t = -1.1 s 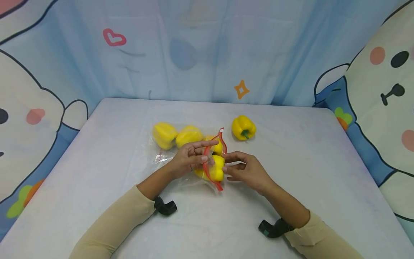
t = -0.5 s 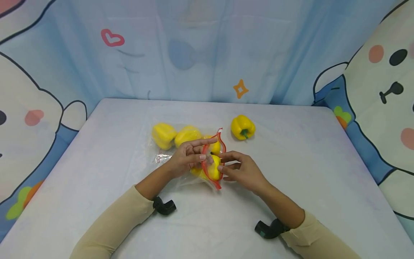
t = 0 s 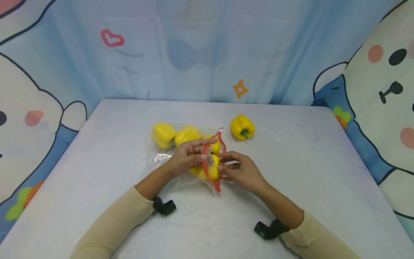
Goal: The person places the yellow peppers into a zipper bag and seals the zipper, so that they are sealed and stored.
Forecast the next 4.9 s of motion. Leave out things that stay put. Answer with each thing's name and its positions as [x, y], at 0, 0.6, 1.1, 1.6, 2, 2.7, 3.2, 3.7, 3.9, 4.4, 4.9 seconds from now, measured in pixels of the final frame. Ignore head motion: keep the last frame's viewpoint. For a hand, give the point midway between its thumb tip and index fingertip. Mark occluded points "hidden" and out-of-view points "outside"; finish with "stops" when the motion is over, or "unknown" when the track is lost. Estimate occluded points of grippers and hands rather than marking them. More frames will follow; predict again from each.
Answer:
yellow bell pepper: [243, 127] [243, 127] [241, 127] [240, 127] [241, 129] [242, 142] [243, 158] [244, 171] [242, 173] [239, 175] [235, 175]
yellow bell pepper: [208, 168] [197, 168] stops
right hand: [228, 161] [245, 144] [257, 122] [255, 121] [254, 123] [257, 136] [260, 153] [259, 164] [257, 166] [253, 168] [250, 169]

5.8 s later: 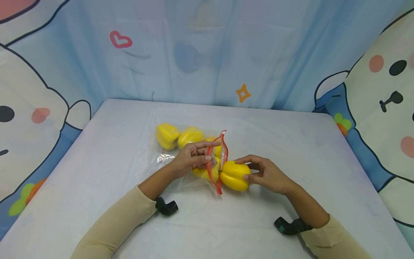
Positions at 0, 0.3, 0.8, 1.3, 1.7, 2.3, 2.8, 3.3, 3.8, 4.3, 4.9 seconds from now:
yellow bell pepper: [235, 176] [234, 175] [233, 173] [230, 173] [229, 173] [224, 176] [223, 175] [222, 172] [220, 174] [219, 174] [215, 175]
right hand: [249, 169] [248, 167] [246, 166] [243, 166] [241, 166] [236, 168] [236, 167] [236, 164] [233, 166] [235, 166] [231, 167]

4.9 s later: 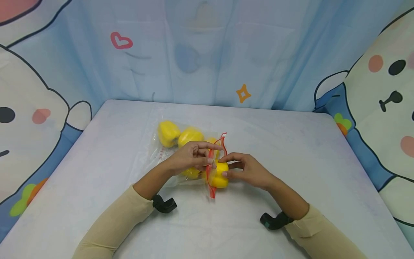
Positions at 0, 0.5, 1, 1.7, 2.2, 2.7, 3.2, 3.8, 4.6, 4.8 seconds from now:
yellow bell pepper: [216, 175] [215, 175] [213, 175] [210, 176] [207, 176] [206, 176] stops
right hand: [232, 167] [232, 166] [233, 168] [229, 167] [227, 167] [229, 169] [226, 169] [231, 166] [229, 175] [229, 176]

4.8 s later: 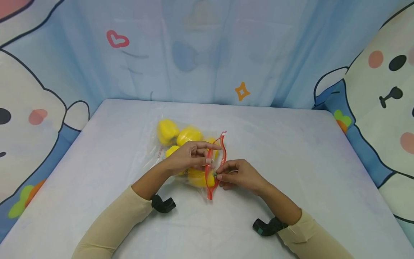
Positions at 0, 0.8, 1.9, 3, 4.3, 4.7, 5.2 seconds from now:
left hand: [227, 155] [227, 155] [228, 154] [245, 157] [234, 128] [233, 134] [235, 132]
right hand: [228, 175] [227, 175] [231, 165] [239, 134] [235, 133] stops

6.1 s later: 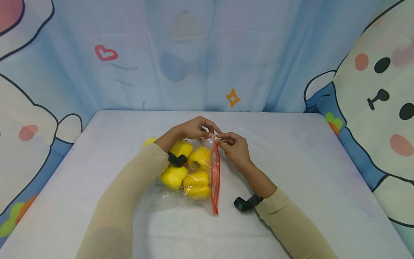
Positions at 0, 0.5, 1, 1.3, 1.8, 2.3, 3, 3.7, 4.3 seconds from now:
left hand: [228, 135] [227, 137] [228, 137] [227, 134] [221, 127] [221, 125] [222, 124] stops
right hand: [227, 138] [226, 139] [227, 141] [226, 143] [223, 152] [224, 164] [226, 174] [227, 184] [226, 183]

